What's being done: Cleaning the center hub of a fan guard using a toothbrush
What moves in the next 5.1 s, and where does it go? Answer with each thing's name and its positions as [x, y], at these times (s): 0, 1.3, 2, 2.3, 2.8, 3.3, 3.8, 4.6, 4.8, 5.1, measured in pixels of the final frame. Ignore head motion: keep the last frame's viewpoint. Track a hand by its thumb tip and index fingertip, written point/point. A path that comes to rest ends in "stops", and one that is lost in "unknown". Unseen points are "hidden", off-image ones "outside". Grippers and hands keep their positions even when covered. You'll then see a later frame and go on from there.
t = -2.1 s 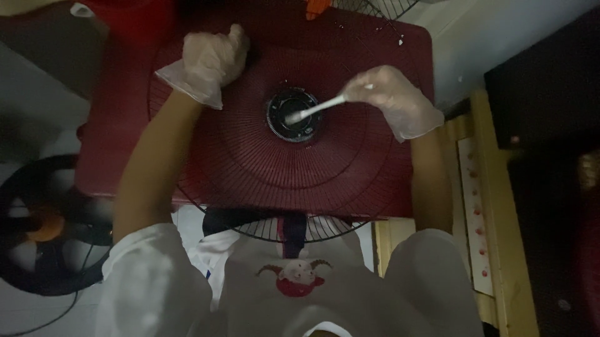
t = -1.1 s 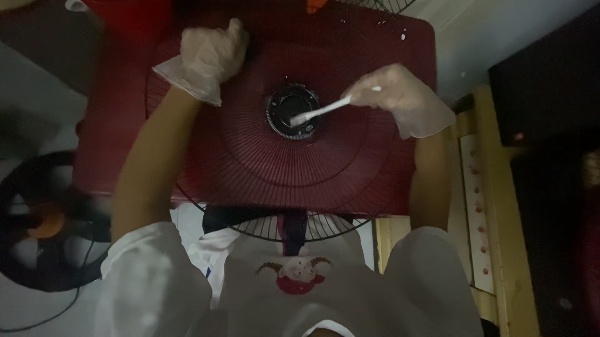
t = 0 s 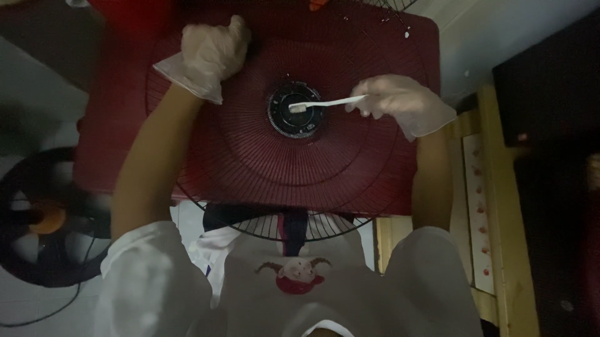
white toothbrush: [336, 102] [335, 91] [336, 92] [333, 105] [338, 108] [339, 110] [340, 113] [321, 110] [318, 110] [315, 108]
right hand: [359, 108]/[351, 111] [350, 88]/[354, 103] [347, 86]/[354, 100] [345, 97]/[351, 109] [347, 99]/[357, 110] [346, 102]/[350, 107] [349, 102]/[349, 105] [332, 100]/[348, 105] [328, 100]/[345, 105] [330, 97]/[339, 103]

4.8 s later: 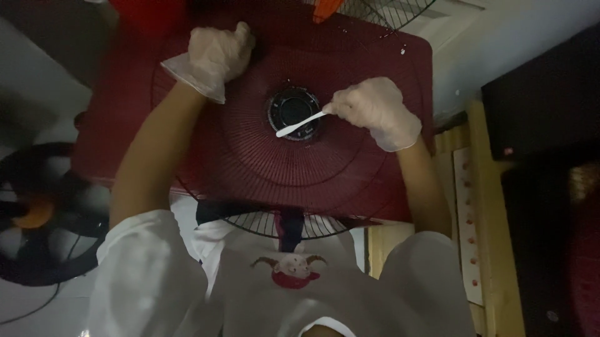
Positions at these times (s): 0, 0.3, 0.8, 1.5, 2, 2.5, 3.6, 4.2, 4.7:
white toothbrush: [318, 115] [315, 114] [322, 119] [328, 109] [316, 126] [308, 115] [327, 77] [343, 96] [316, 99]
right hand: [328, 107]/[343, 112] [330, 104]/[338, 111] [332, 106]/[349, 113] [339, 99]/[348, 107] [324, 118]/[347, 120] [315, 105]/[334, 111] [333, 72]/[356, 93] [352, 89]/[368, 105] [325, 90]/[347, 109]

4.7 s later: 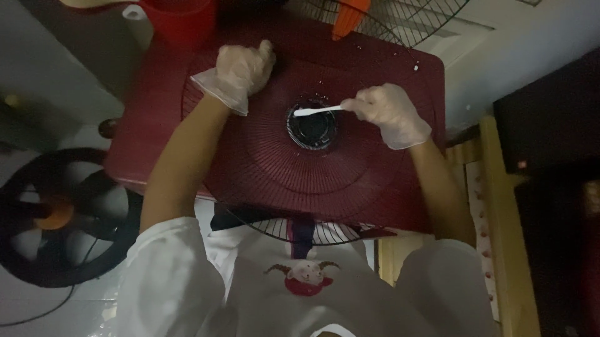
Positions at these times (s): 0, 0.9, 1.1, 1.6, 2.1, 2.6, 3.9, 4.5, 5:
white toothbrush: [334, 109] [346, 106] [349, 98] [348, 105] [345, 100] [344, 103] [351, 102] [352, 107] [351, 111]
right hand: [342, 101]/[363, 119] [353, 99]/[379, 116] [354, 95]/[374, 113] [370, 121]/[361, 110] [351, 118]/[361, 107] [347, 111]/[353, 108] [355, 107]/[360, 112] [354, 109]/[355, 116] [348, 113]/[354, 123]

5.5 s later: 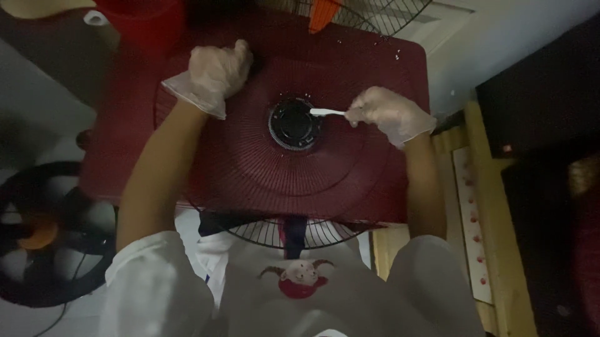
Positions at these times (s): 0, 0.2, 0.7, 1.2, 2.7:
white toothbrush: [348, 114] [352, 117] [346, 128] [329, 134] [341, 118]
right hand: [347, 119]/[351, 127] [350, 122]/[356, 130] [345, 132]/[353, 139] [328, 137]/[336, 142] [338, 120]/[345, 128]

